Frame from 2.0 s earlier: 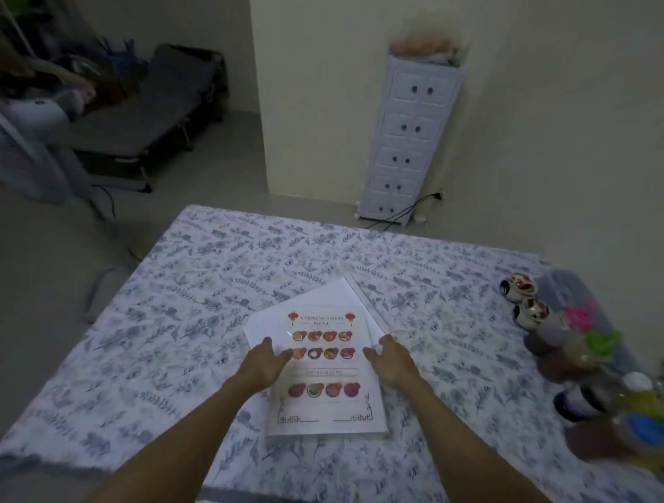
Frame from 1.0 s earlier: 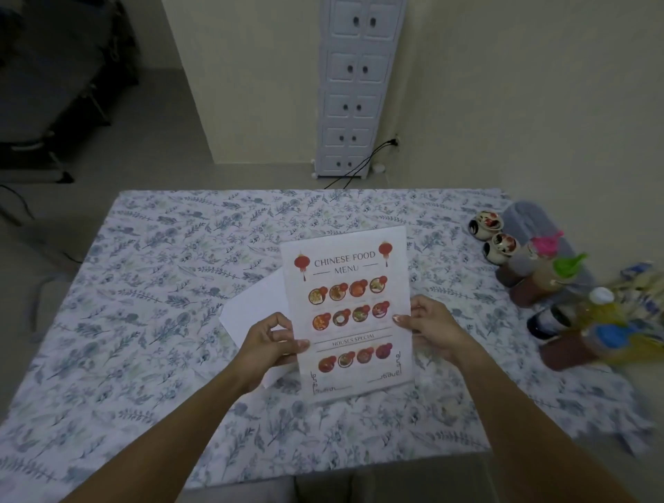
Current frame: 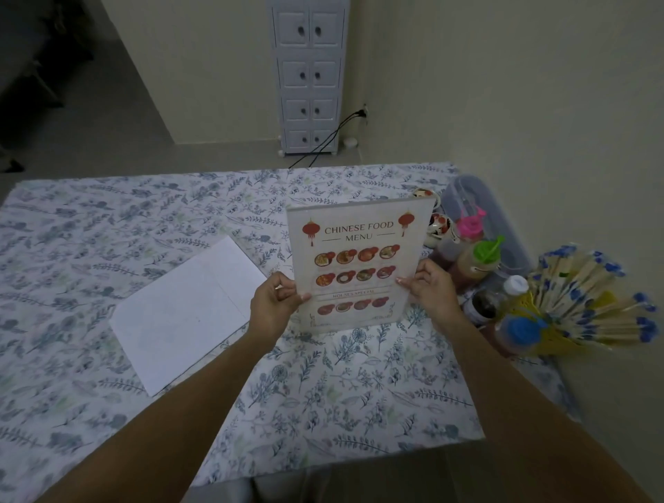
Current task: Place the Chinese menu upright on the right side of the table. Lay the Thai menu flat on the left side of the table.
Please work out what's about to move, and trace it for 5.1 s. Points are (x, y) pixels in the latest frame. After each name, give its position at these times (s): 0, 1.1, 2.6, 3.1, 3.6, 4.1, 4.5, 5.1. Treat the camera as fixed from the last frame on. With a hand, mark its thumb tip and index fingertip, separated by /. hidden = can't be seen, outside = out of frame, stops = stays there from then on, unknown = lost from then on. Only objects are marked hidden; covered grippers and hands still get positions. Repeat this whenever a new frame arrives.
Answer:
Thai menu in clear stand: (191, 312) (191, 312) (194, 320) (188, 293) (157, 267) (150, 284) (142, 285) (134, 290)
left hand: (308, 297)/(293, 294) (207, 333)/(233, 284) (128, 283)/(139, 302) (101, 269)/(117, 262) (63, 260)/(74, 272) (55, 290)/(65, 299) (51, 291)/(65, 299) (68, 316)/(47, 289)
right hand: (397, 283)/(406, 277) (292, 344)/(337, 323) (208, 364)/(221, 328) (208, 307)/(213, 297) (193, 264)/(201, 281) (192, 276)/(203, 286) (192, 277)/(201, 291) (189, 301)/(212, 292)

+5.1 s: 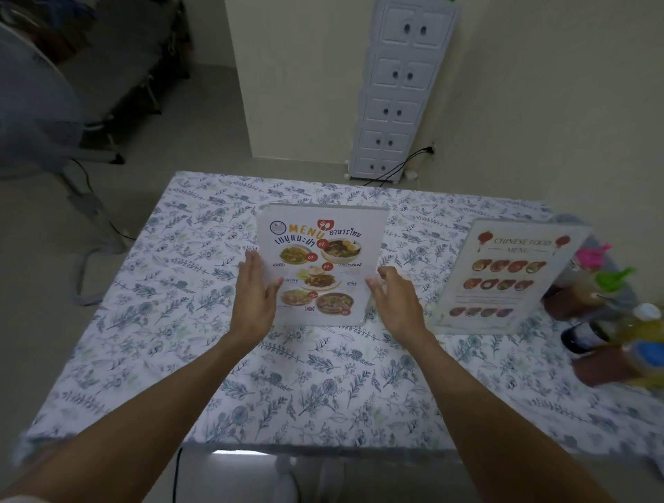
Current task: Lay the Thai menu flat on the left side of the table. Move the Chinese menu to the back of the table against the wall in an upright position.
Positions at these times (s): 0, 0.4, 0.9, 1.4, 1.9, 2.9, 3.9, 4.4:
Chinese food menu in clear stand: (501, 278) (501, 278) (501, 278) (499, 276) (499, 240) (531, 168) stops
left hand: (280, 278)/(258, 255) (365, 318)/(351, 279) (462, 309)/(436, 274) (468, 286)/(450, 281) (459, 244)/(458, 249) (497, 173)/(502, 173) (496, 177)/(498, 177) (503, 183)/(480, 170)
right hand: (370, 281)/(379, 278) (408, 311)/(430, 285) (525, 315)/(547, 295) (536, 290)/(540, 289) (534, 253)/(542, 260) (556, 179)/(559, 182) (553, 182)/(556, 188) (550, 191)/(567, 182)

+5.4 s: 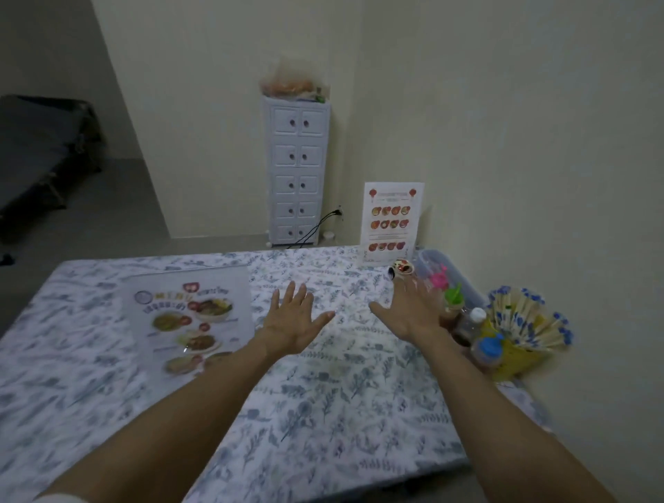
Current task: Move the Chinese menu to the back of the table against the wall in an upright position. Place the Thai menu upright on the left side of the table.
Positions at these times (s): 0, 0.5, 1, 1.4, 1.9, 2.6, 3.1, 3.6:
Thai menu in clear stand: (194, 327) (194, 327) (201, 327) (176, 312) (88, 244) (74, 229) stops
left hand: (328, 314)/(306, 292) (207, 374)/(180, 350) (153, 339)/(130, 338) (117, 319)/(122, 326) (34, 253)/(35, 257) (32, 235)/(28, 236) (35, 234)/(33, 234) (42, 248)/(25, 240)
right hand: (366, 303)/(393, 278) (260, 355)/(284, 322) (237, 329)/(246, 321) (216, 306)/(221, 304) (128, 246)/(136, 245) (109, 232)/(117, 230) (110, 233)/(119, 230) (102, 243)/(128, 238)

